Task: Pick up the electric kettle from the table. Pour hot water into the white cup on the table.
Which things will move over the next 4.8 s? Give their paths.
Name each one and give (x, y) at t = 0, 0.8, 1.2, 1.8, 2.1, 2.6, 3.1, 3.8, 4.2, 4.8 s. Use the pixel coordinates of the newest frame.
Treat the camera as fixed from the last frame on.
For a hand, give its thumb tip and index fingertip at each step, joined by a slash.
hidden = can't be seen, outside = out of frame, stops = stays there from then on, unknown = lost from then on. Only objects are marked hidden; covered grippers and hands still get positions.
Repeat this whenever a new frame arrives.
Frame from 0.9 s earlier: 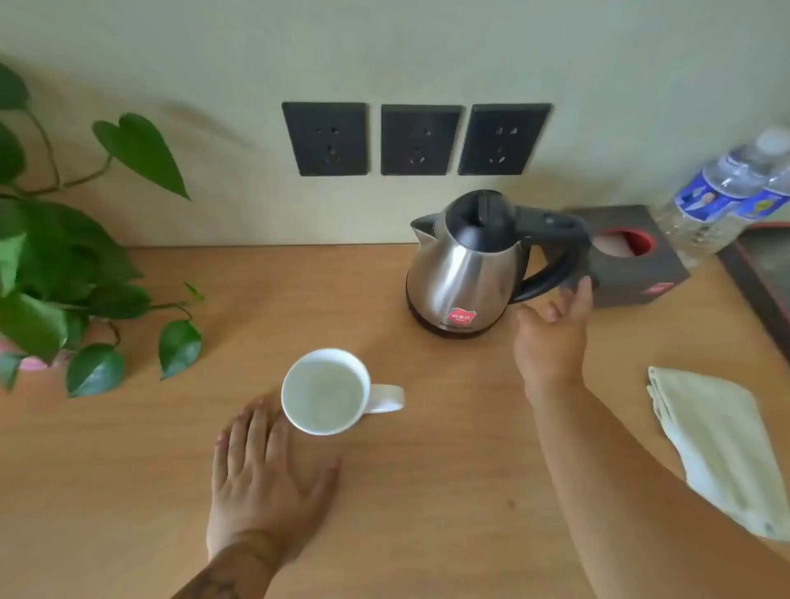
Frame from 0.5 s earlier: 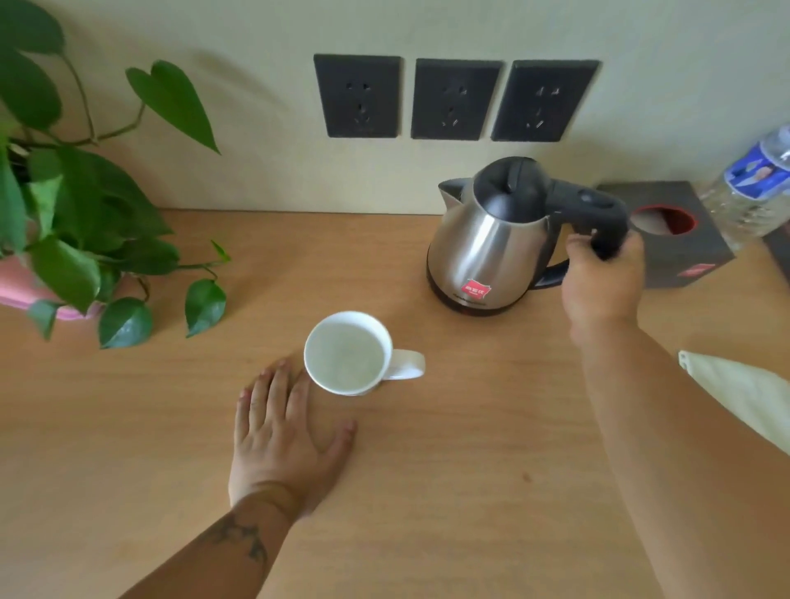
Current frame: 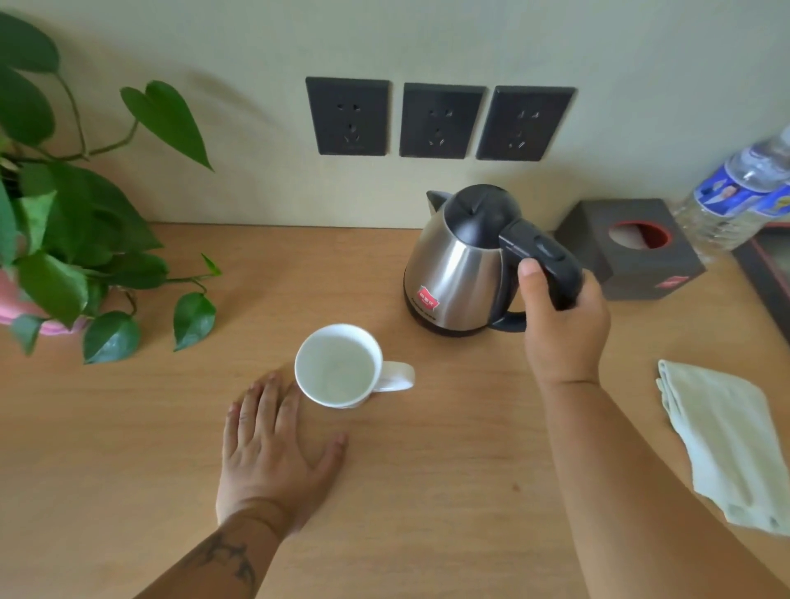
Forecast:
stainless steel electric kettle: (467, 262) (487, 320) (500, 357) (465, 391) (465, 395) (478, 404) (481, 410) stops
right hand: (529, 263)/(537, 275) (524, 292)/(569, 321) (543, 337)/(595, 348) (487, 368)/(562, 354) (466, 373)/(555, 351) (461, 384)/(549, 360) (462, 389)/(559, 365) (441, 391)/(538, 365) (440, 385)/(534, 358) (430, 390)/(529, 362)

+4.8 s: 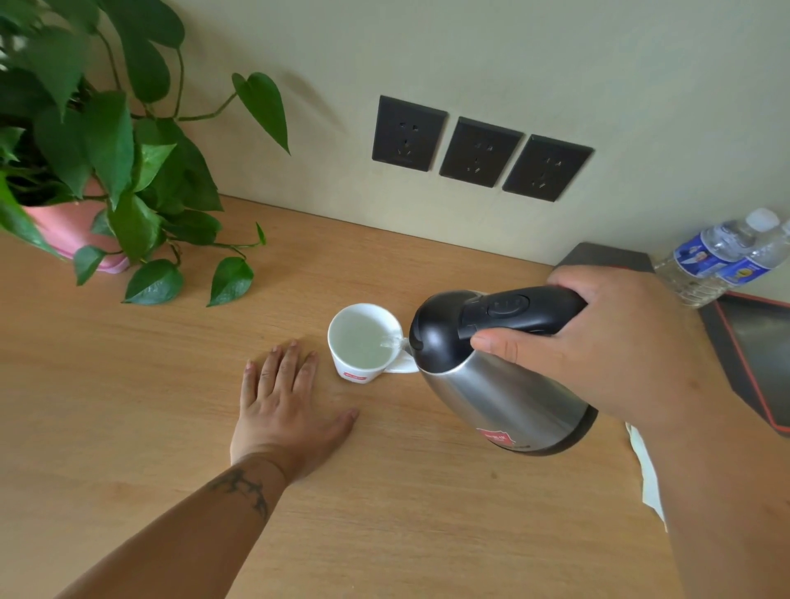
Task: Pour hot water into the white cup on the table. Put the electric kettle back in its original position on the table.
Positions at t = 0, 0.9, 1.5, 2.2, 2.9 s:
stainless steel electric kettle: (499, 374) (489, 375) (501, 346) (484, 291) (488, 277)
right hand: (472, 343)/(544, 337) (515, 342)/(558, 344) (554, 332)/(576, 349) (534, 277)/(542, 305) (574, 247)/(553, 262)

